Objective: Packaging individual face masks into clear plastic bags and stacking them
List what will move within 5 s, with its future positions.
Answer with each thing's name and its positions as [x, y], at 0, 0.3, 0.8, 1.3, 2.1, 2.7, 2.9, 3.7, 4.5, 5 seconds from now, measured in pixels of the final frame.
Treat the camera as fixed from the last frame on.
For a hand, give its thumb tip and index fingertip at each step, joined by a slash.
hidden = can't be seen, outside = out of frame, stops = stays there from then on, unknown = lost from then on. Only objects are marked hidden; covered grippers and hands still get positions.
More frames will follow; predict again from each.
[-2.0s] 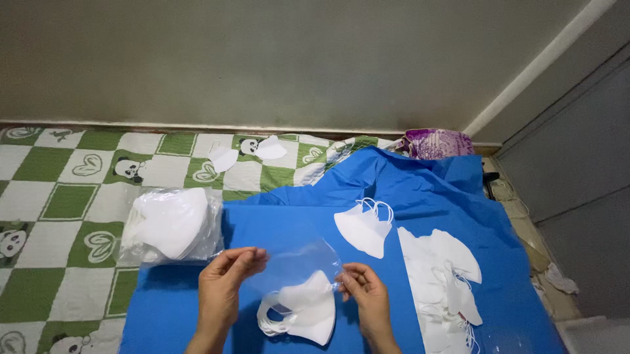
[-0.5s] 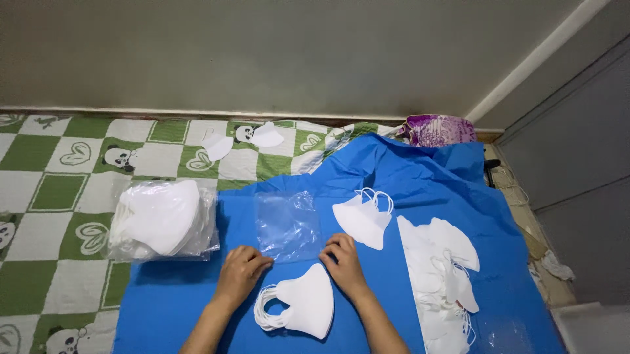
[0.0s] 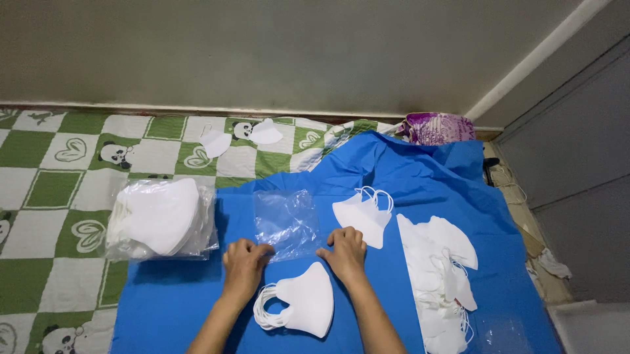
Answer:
neat stack of white masks: [301, 301] [301, 301] [301, 301] [307, 299] [307, 307] [291, 306] [287, 303] [288, 280] [293, 268] [295, 249]
left hand: [268, 257]/[273, 252] [261, 264]/[277, 254] [279, 266]/[290, 257] [313, 291]/[297, 265] [314, 308]/[305, 289] [282, 255]/[289, 243] [277, 259]/[286, 245] [280, 256]/[283, 251] [268, 250]/[268, 244] [267, 255]/[266, 247]
right hand: [317, 252]/[330, 244] [319, 250]/[331, 244] [320, 252]/[331, 245] [324, 294]/[338, 274] [323, 301]/[326, 283] [313, 298]/[316, 283] [307, 288]/[308, 276] [304, 269]/[309, 251] [298, 297]/[293, 267] [293, 276]/[281, 243]

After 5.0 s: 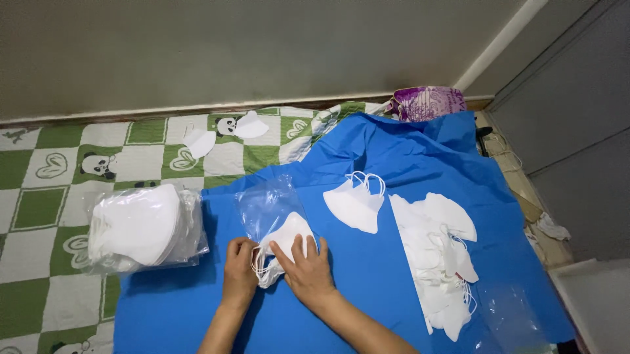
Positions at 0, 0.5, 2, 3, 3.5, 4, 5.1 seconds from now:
clear plastic bag: [271, 211] [262, 211] [255, 210] [282, 241] [285, 241] [289, 244] [303, 252]
neat stack of white masks: [286, 246] [283, 232] [282, 237] [297, 275] [299, 271] [296, 261] [304, 251]
left hand: [260, 255]/[258, 247] [261, 260]/[260, 251] [276, 268]/[256, 249] [302, 309]/[290, 265] [304, 312]/[293, 259] [292, 281]/[299, 256] [280, 293]/[269, 269]
right hand: [288, 273]/[271, 243] [278, 251]/[261, 231] [294, 265]/[295, 235] [318, 282]/[312, 261] [304, 289]/[302, 270] [302, 283]/[290, 279] [287, 288]/[279, 281]

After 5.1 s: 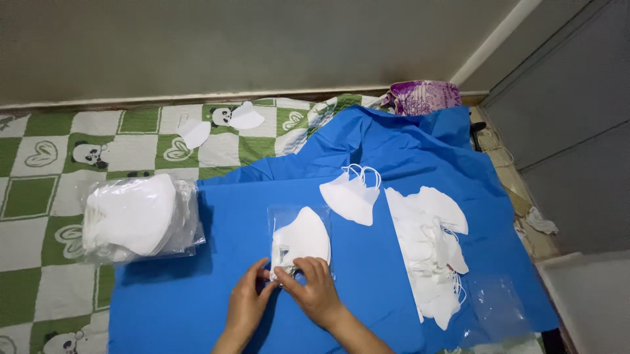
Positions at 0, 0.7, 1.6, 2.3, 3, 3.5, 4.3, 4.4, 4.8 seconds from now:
left hand: [277, 283]/[266, 259] [277, 277]/[269, 254] [267, 278]/[259, 251] [270, 282]/[255, 250] [297, 270]/[309, 253] stops
right hand: [284, 278]/[277, 271] [287, 263]/[284, 259] [270, 260]/[269, 254] [301, 263]/[307, 239] [331, 269]/[331, 267] [330, 269]/[334, 260] [323, 277]/[326, 276] [326, 278]/[327, 277] [319, 276]/[319, 269]

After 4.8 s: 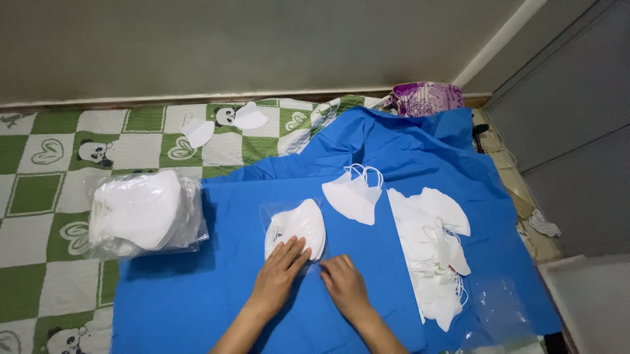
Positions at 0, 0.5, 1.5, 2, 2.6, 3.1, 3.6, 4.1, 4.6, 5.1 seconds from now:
clear plastic bag: [294, 236] [294, 237] [289, 241] [289, 242] [287, 235] [287, 235] [287, 239] [278, 265] [174, 283] [161, 285]
neat stack of white masks: [296, 231] [296, 231] [296, 231] [296, 231] [287, 236] [288, 235] [288, 240] [279, 265] [174, 282] [161, 284]
left hand: [296, 265]/[311, 249] [301, 272]/[307, 261] [276, 290]/[276, 284] [268, 282]/[268, 278] [258, 259]/[254, 266] [260, 251]/[256, 256] [273, 251]/[262, 242] [261, 273]/[250, 256] [144, 294]/[135, 279] [134, 298]/[117, 284]
right hand: [320, 273]/[320, 265] [321, 281]/[318, 274] [318, 280]/[315, 280] [319, 277]/[315, 272] [314, 250]/[310, 249] [312, 249]/[317, 238] [310, 252]/[316, 253] [303, 278]/[314, 276] [289, 289]/[289, 292] [377, 250]/[376, 246]

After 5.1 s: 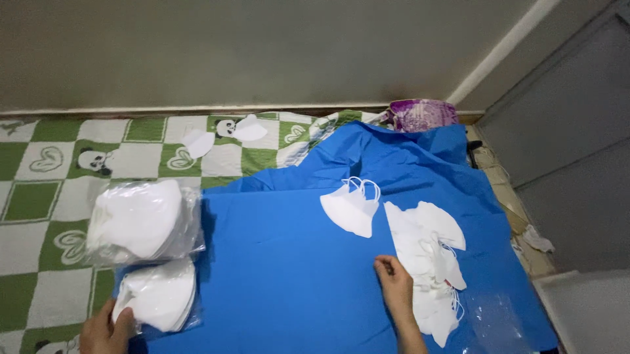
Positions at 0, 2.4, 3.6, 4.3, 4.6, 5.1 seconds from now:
small bunch of white masks: hidden [415, 225] [358, 221] stops
thin bunch of white masks: hidden hidden [453, 236] [349, 215] stops
left hand: [131, 308]/[114, 293] [278, 308]/[267, 283] [281, 307]/[268, 287] stops
right hand: [376, 263]/[375, 259] [429, 223]/[420, 219] [467, 240]/[467, 233] [424, 292]/[431, 286] [418, 306]/[414, 266] [403, 296]/[407, 284]

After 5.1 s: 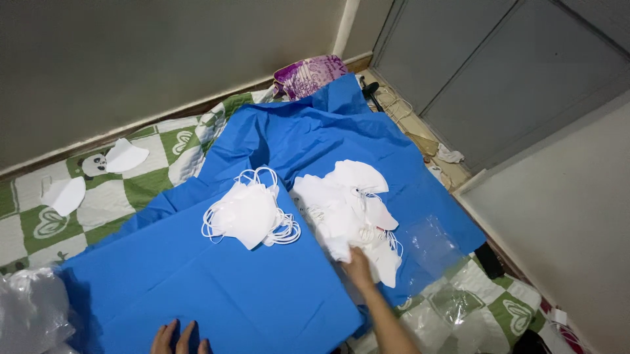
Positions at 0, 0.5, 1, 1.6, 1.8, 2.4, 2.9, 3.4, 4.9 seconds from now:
thick bunch of white masks: [340, 231] [355, 213] [256, 219] stops
white face mask: hidden hidden hidden [229, 234] [223, 240] outside [168, 321] [153, 323] [153, 323]
white face mask: hidden hidden hidden hidden hidden [251, 229] [251, 229] [251, 229] [218, 320]
left hand: [205, 333]/[191, 320] [212, 336]/[195, 319] [207, 336]/[196, 322] [209, 337]/[197, 320] [211, 341]/[199, 323] [187, 334]/[189, 326] [154, 322]/[149, 316] [148, 323]/[141, 312] [199, 331]/[188, 335]
right hand: [339, 260]/[340, 247] [364, 206]/[364, 187] [269, 204]/[286, 172] [251, 252]/[248, 243] [267, 243]/[260, 236] [229, 295]/[221, 300] [218, 295]/[210, 277] [243, 255]/[245, 236] [229, 305]/[224, 299]

